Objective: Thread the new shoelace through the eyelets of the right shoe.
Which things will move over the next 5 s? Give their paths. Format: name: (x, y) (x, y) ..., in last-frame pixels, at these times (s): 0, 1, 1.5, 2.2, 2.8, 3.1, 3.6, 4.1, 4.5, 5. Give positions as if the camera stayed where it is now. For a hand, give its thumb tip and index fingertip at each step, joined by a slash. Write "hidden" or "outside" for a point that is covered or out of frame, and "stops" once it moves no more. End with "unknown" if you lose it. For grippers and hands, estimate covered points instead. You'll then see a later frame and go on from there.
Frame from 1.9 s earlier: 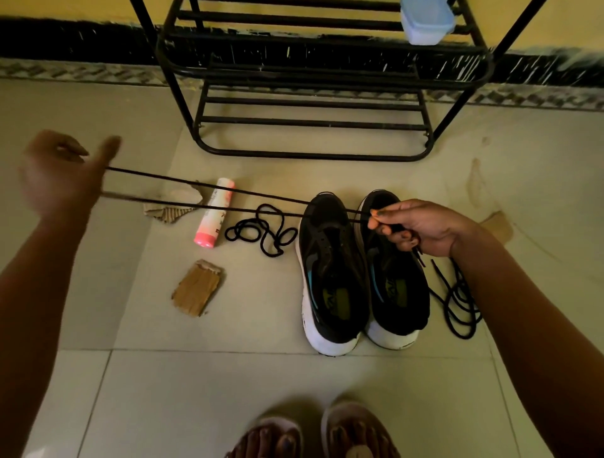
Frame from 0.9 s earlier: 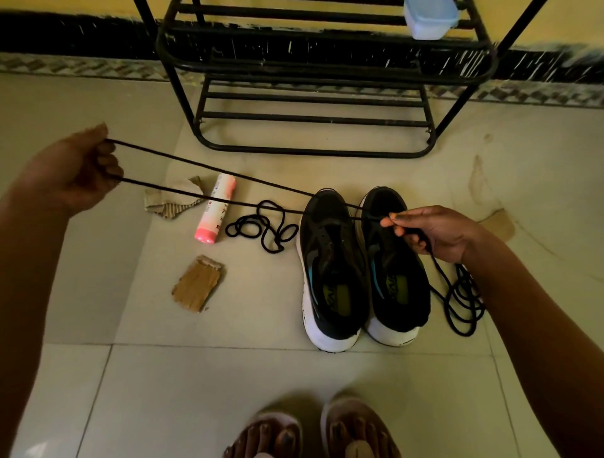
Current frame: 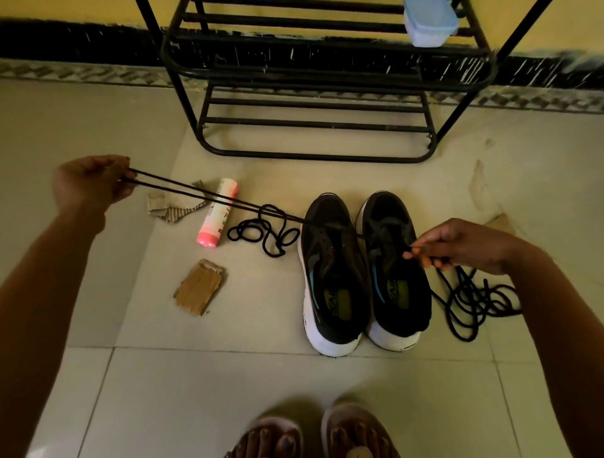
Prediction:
black shoelace: (264, 210) (384, 178) (410, 179) (477, 169) (394, 190) (383, 187) (400, 199) (378, 202) stops
left hand: (123, 161)/(125, 159) (376, 160)/(388, 150) (294, 98)/(299, 89) (397, 196)/(397, 184) (372, 181)/(375, 172) (347, 145)/(346, 137) (403, 230)/(396, 211) (370, 215)/(382, 204) (369, 224)/(372, 217) (370, 219)/(372, 215)
right hand: (412, 251)/(403, 258) (365, 192)/(359, 189) (446, 213)/(437, 228) (478, 166)/(482, 168) (388, 206)/(386, 205) (403, 218)/(400, 221) (402, 201)/(407, 194) (393, 213)/(397, 208) (384, 237)/(392, 223) (383, 238)/(396, 226)

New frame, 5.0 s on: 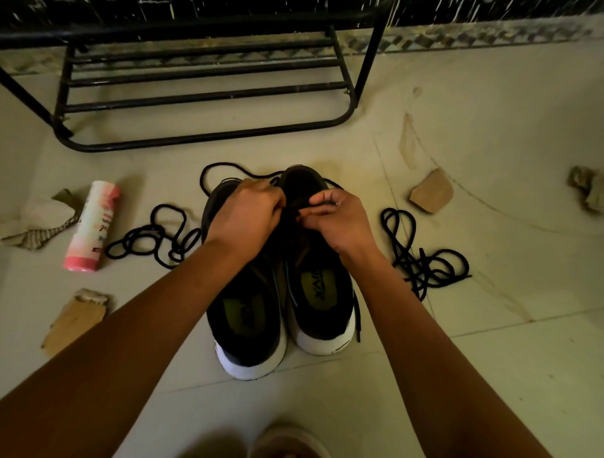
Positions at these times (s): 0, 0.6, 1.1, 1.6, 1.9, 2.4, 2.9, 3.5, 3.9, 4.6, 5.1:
black shoelace: (278, 178) (280, 178) (281, 178) (283, 178) (283, 177) (283, 181) (303, 208) (335, 241) (326, 219) (321, 224) (324, 228)
left hand: (277, 203)/(282, 197) (279, 203)/(287, 196) (287, 205)/(290, 201) (289, 205)/(289, 200) (286, 201)/(293, 194) (297, 241)/(296, 235) (300, 255)/(296, 255) (303, 254)/(302, 247) (304, 254)/(301, 246) (298, 253)/(297, 257) (312, 253)/(306, 256)
right hand: (297, 222)/(307, 205) (296, 220)/(308, 202) (307, 210)/(311, 198) (299, 215)/(306, 202) (301, 215)/(304, 201) (308, 215)/(311, 196) (330, 245)/(335, 222) (451, 390)/(463, 384) (350, 231)/(343, 216) (326, 239)/(330, 233) (338, 239)/(347, 242)

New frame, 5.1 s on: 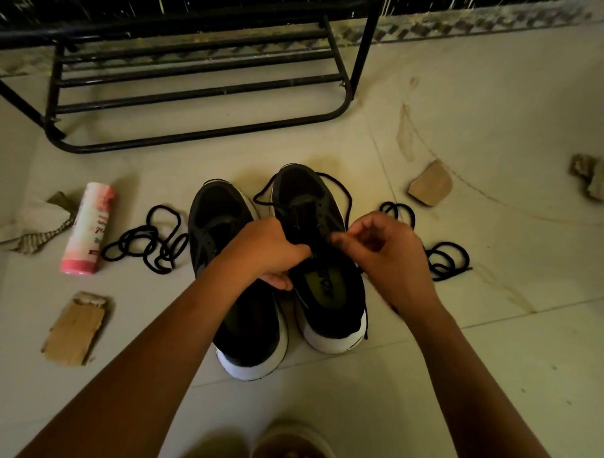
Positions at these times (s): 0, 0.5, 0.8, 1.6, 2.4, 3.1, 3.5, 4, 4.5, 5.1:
black shoelace: (321, 225) (334, 186) (332, 176) (315, 154) (321, 162) (330, 183) (328, 181) (315, 191) (321, 192) (312, 208)
left hand: (310, 250)/(304, 253) (286, 181)/(275, 173) (287, 170)/(283, 144) (261, 146)/(259, 144) (321, 222)/(306, 209) (309, 208)/(310, 204) (313, 211)/(310, 205) (314, 210)/(310, 204) (314, 209)/(310, 205) (301, 200)/(299, 205)
right hand: (335, 236)/(344, 238) (345, 210)/(349, 198) (359, 181)/(350, 185) (345, 166)/(343, 180) (327, 171)/(323, 186) (328, 206)/(336, 197) (324, 203)/(342, 189) (326, 202)/(329, 184) (314, 209)/(339, 199) (315, 266)/(325, 226)

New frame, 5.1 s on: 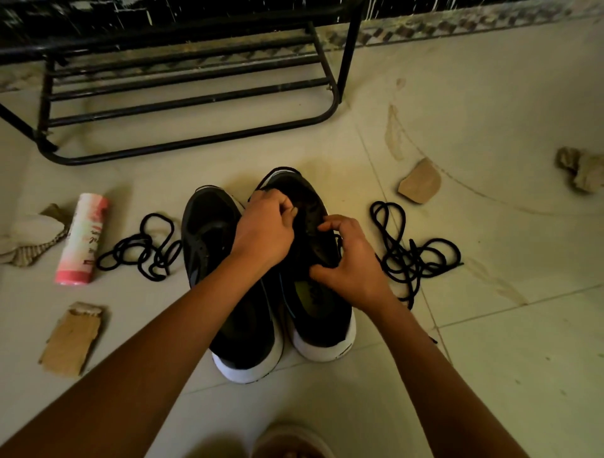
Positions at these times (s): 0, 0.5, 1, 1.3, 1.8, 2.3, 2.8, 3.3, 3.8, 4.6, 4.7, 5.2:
black shoelace: (302, 210) (302, 238) (304, 219) (307, 221) (305, 220) (307, 220) (294, 210) (288, 179) (293, 155) (303, 209) stops
left hand: (292, 202)/(290, 207) (305, 280)/(306, 285) (301, 208)/(294, 210) (305, 214)/(293, 228) (300, 217)/(289, 215) (299, 216)/(285, 220) (259, 193)/(268, 200) (260, 182)/(269, 165) (273, 182)/(268, 162) (310, 245)/(295, 213) (302, 229)/(296, 212) (279, 223)/(280, 218)
right hand: (308, 267)/(316, 227) (325, 251)/(322, 223) (320, 253)/(321, 224) (320, 256)/(320, 224) (318, 256)/(320, 226) (323, 257)/(322, 226) (308, 210)/(311, 211) (313, 189)/(309, 166) (312, 190)/(311, 161) (327, 268)/(314, 227) (327, 267)/(313, 226) (327, 268)/(318, 224)

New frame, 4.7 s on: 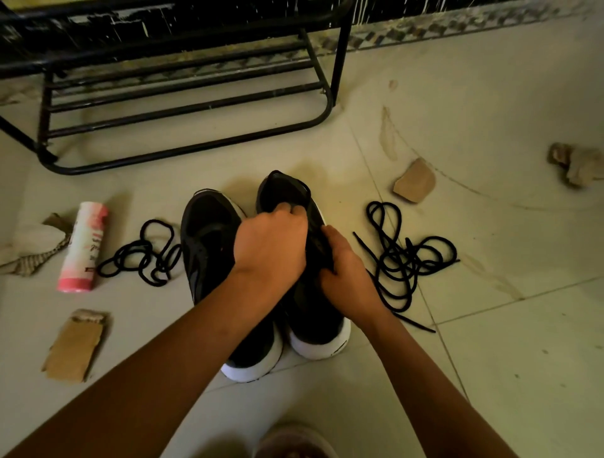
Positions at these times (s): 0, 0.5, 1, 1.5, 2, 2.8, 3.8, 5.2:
black shoelace: (302, 210) (298, 211) (300, 213) (302, 215) (301, 232) (309, 240) (310, 250) (314, 242)
left hand: (298, 231)/(293, 214) (276, 225)/(277, 220) (294, 219)/(293, 229) (295, 222)/(288, 216) (295, 309)/(293, 303) (303, 244)/(288, 248) (325, 211)/(297, 224) (304, 242)/(311, 242)
right hand: (324, 267)/(310, 227) (324, 268)/(315, 226) (324, 270)/(317, 227) (325, 271)/(314, 230) (323, 266)/(322, 224) (319, 236)/(310, 250) (320, 288)/(327, 263) (332, 260)/(328, 231)

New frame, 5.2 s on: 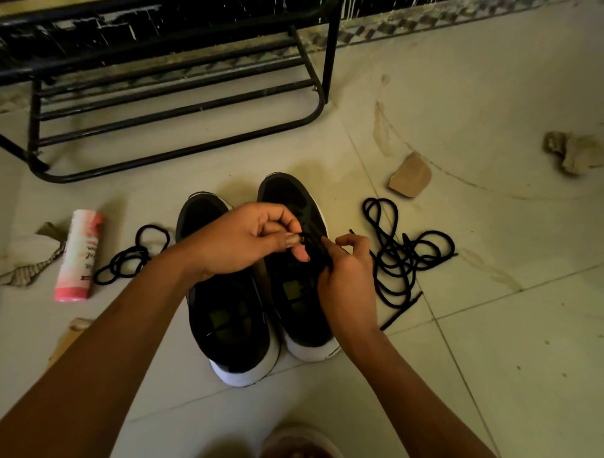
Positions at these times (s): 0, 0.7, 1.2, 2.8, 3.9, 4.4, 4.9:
black shoelace: (310, 242) (303, 271) (310, 351) hidden (201, 26) hidden hidden
black sneaker with white sole: (300, 267) (290, 261) stops
left hand: (299, 243)/(306, 242) (273, 285)/(259, 285) (300, 376)/(302, 380) unknown
right hand: (329, 258)/(324, 230) (345, 289)/(345, 281) (329, 308)/(321, 257) unknown

